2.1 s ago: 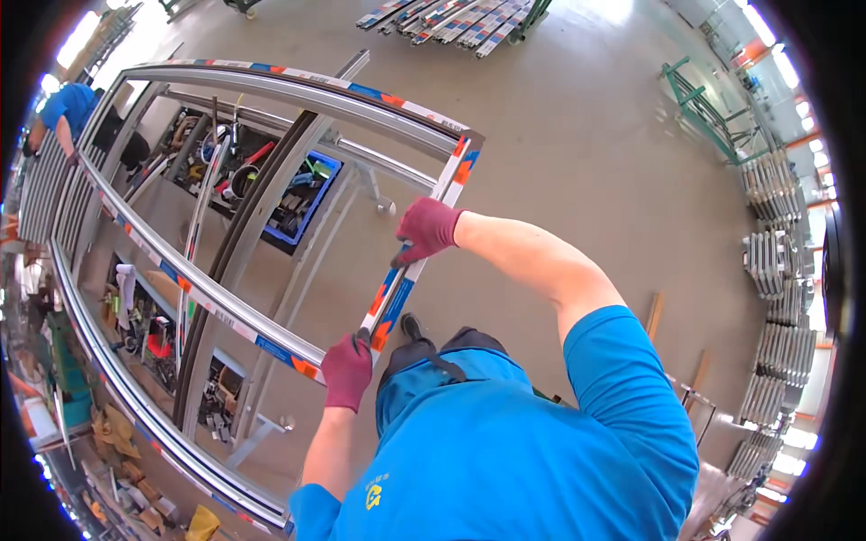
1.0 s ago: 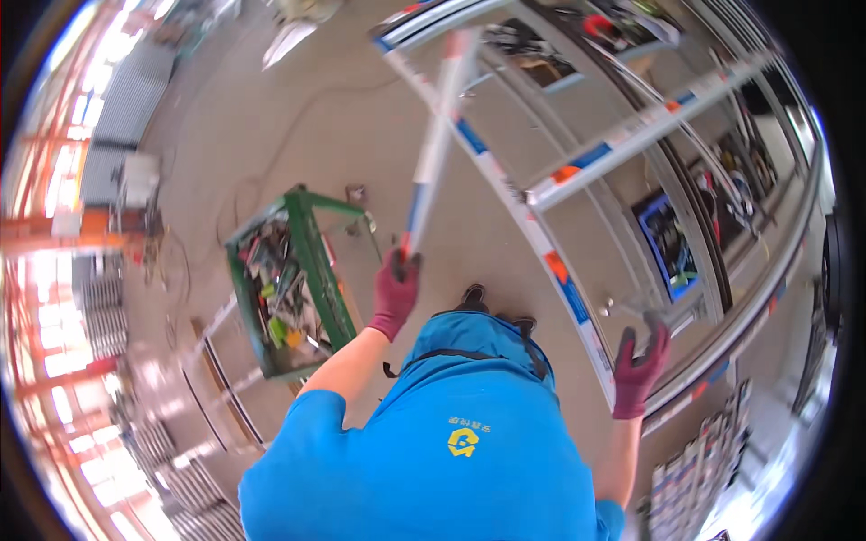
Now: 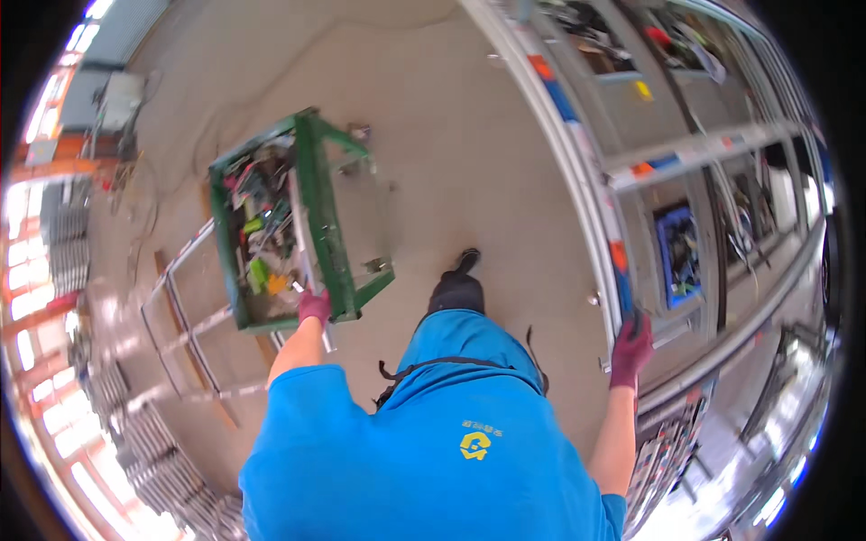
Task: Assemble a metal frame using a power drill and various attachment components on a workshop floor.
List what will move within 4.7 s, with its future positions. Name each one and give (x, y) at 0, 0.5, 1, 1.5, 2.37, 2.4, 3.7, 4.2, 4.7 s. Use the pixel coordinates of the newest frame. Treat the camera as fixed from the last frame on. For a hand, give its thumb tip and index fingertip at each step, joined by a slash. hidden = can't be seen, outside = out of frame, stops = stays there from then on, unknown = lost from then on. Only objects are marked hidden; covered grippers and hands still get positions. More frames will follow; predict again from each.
short aluminum strip: (303, 243) (329, 300) stops
long aluminum strip: (722, 184) (722, 184) (722, 184) (722, 184) (722, 184) (722, 184) (767, 191) (798, 286) (757, 396)
long aluminum strip: hidden (709, 157) (709, 157) (709, 157) (709, 157) (709, 157) (756, 173) (792, 259) (750, 362)
left hand: (317, 292)/(303, 294) (555, 329)/(562, 304) (650, 382)/(654, 356) (643, 379)/(647, 356) (725, 339)/(726, 319) (725, 340)/(726, 319) (723, 345)/(728, 320) (759, 357)/(775, 340) (732, 411)/(740, 392)
right hand: (626, 314)/(633, 305) (596, 437)/(615, 430) (568, 465)/(567, 464) (652, 444)/(652, 441) (771, 265)/(770, 256) (765, 257)/(765, 248) (780, 231)/(784, 221) (814, 338)/(821, 330) (791, 355)/(799, 349)

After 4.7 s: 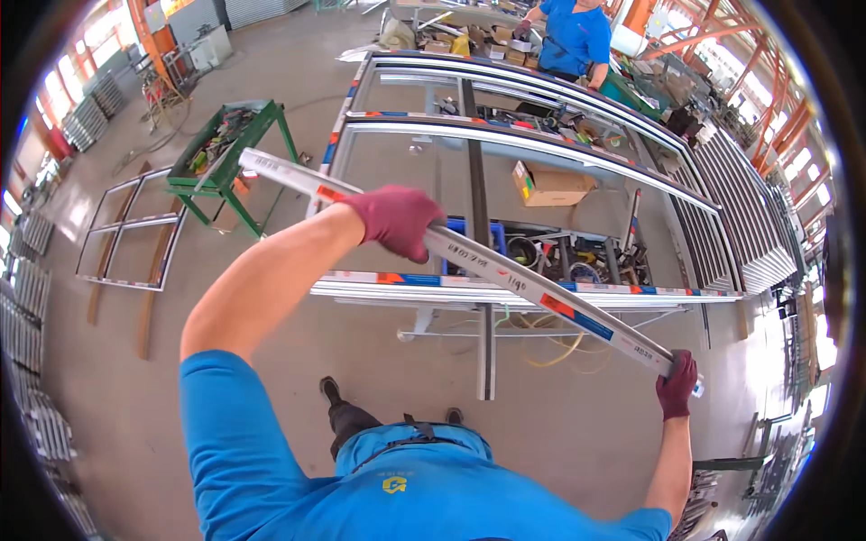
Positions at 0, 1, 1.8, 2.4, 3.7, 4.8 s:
long aluminum strip: (494, 268) (361, 157) (394, 108) (463, 124) (453, 132) (458, 136)
long aluminum strip: (494, 261) (373, 98) (449, 55) hidden hidden hidden
left hand: (420, 254)/(432, 230) (287, 121)/(282, 130) (399, 58)/(398, 57) (406, 111)/(408, 117) (395, 125)/(398, 131) (397, 126)/(399, 133)
right hand: (665, 373)/(676, 352) (383, 155)/(379, 139) (422, 115)/(430, 104) (501, 128)/(510, 130) (485, 137)/(492, 144) (484, 136)/(494, 147)

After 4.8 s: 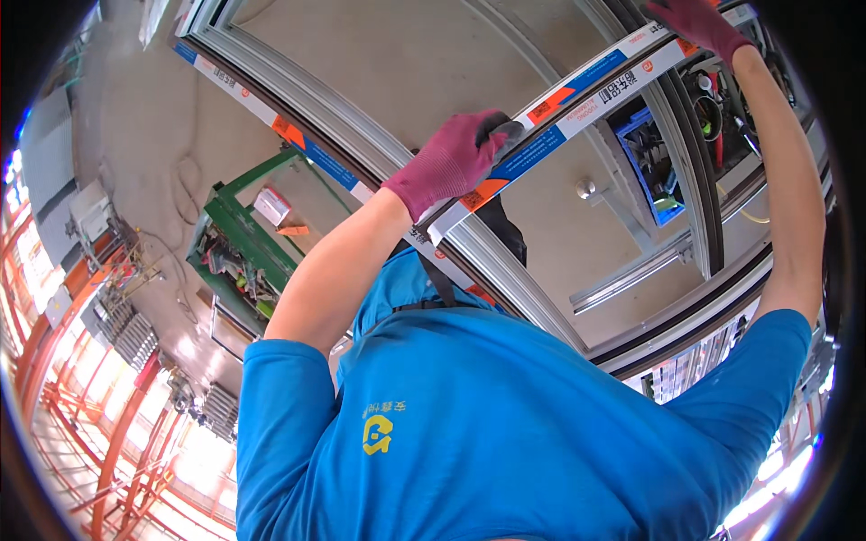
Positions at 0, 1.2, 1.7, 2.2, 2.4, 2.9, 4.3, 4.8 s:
long aluminum strip: (622, 55) hidden (664, 18) hidden hidden hidden hidden hidden
wooden-handled hammer: hidden hidden hidden hidden hidden hidden (751, 139) (794, 135)
left hand: (505, 132)/(508, 126) (502, 183)/(484, 138) (502, 149)/(477, 101) (575, 224)/(572, 181) (654, 317)/(658, 279) (729, 258)/(733, 223) (786, 275)/(781, 256) (801, 169)/(790, 144)
right hand: (646, 12)/(656, 14) (673, 3)/(684, 7) (654, 322)/(672, 313) (564, 407)/(563, 404) (578, 397)/(578, 392) (650, 394)/(650, 389) (742, 120)/(738, 109) (792, 135)/(789, 130)

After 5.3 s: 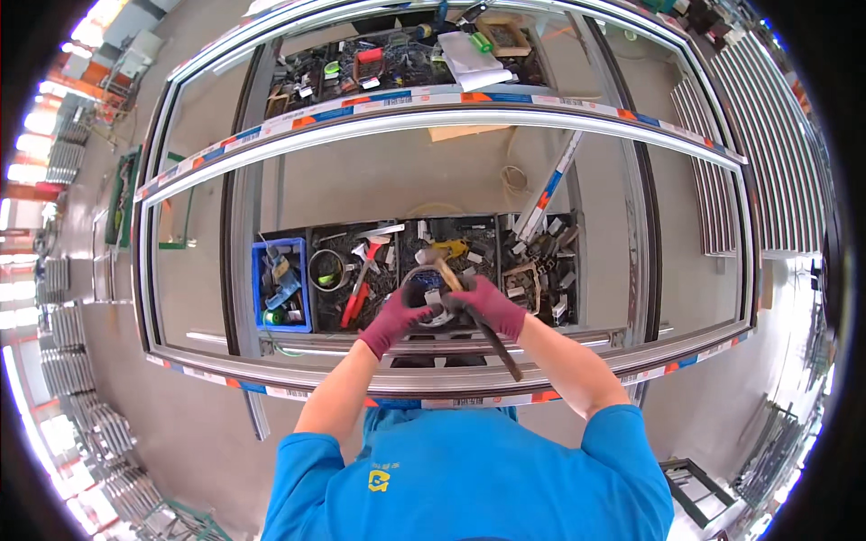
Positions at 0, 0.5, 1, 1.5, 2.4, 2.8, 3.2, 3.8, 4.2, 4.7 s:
wooden-handled hammer: (467, 306) (473, 148) (476, 138) (491, 114) (483, 70) (475, 70) (476, 84) (480, 61) (471, 73) (477, 77)
small metal block: (433, 298) (368, 97) (431, 81) (439, 91) (440, 98) stops
left hand: (439, 310)/(433, 286) (368, 107)/(362, 95) (427, 72)/(426, 84) (438, 86)/(435, 98) (435, 93)/(435, 104) (433, 106)/(431, 111) stops
right hand: (449, 296)/(448, 295) (461, 109)/(462, 120) (462, 99)/(459, 111) (479, 97)/(480, 103) (482, 68)/(493, 69) (471, 68)/(487, 75) (471, 71)/(485, 83) (468, 63)/(490, 76) (462, 72)/(482, 89) (465, 76)/(484, 91)

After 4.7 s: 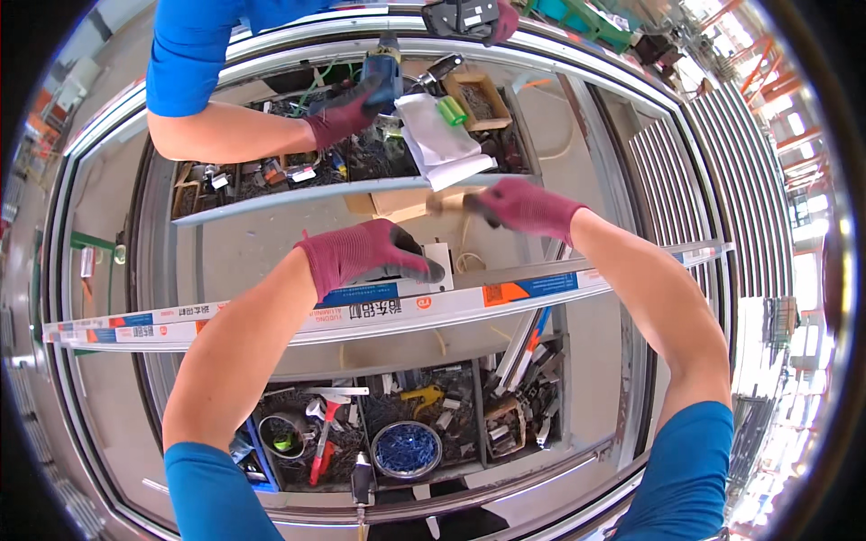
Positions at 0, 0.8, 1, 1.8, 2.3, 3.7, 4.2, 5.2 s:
wooden-handled hammer: (483, 204) (472, 214) (457, 213) (432, 209) (439, 208) (448, 463) (447, 466) hidden
small metal block: (437, 264) (411, 266) (402, 263) (380, 265) (395, 269) (379, 426) (401, 446) hidden
left hand: (434, 277)/(413, 274) (411, 278)/(408, 253) (397, 271)/(397, 249) (366, 267)/(376, 238) (390, 275)/(394, 248) (399, 455)/(379, 419) (402, 457)/(385, 430) outside
right hand: (468, 204)/(489, 224) (458, 205)/(488, 227) (451, 209)/(474, 226) (436, 209)/(445, 220) (443, 215)/(456, 226) (439, 465)/(442, 456) (475, 510)/(478, 488) outside

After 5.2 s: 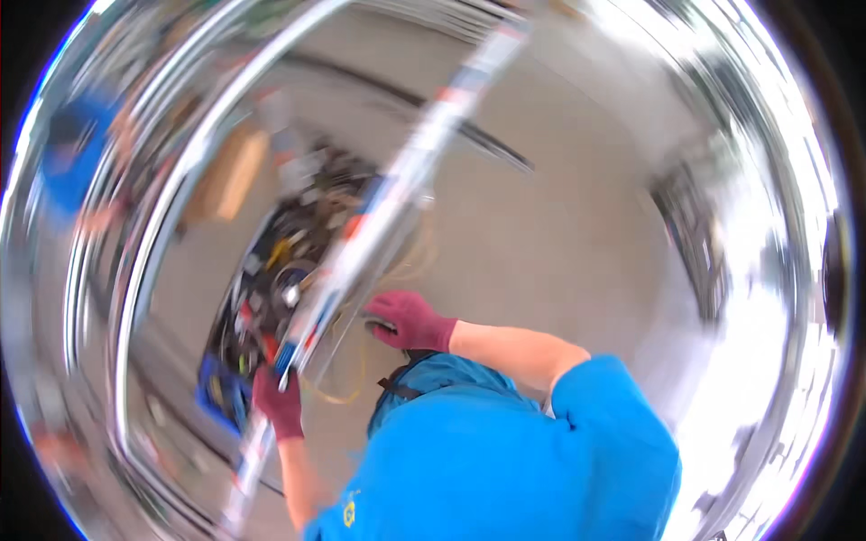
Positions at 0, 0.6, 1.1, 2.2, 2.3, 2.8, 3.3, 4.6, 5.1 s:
left hand: (292, 367)/(274, 368) (249, 296)/(243, 288) (414, 340)/(402, 325) (673, 273)/(668, 266) (663, 271)/(657, 263) (690, 267)/(683, 264) (705, 299)/(700, 297) (697, 289)/(696, 278) (713, 283)/(709, 283)
right hand: (379, 329)/(372, 313) (473, 458)/(465, 464) (515, 420)/(507, 423) (643, 377)/(638, 382) (662, 369)/(657, 374) (718, 322)/(714, 325) (732, 318)/(737, 321) (730, 322)/(729, 324) (731, 322)/(730, 325)

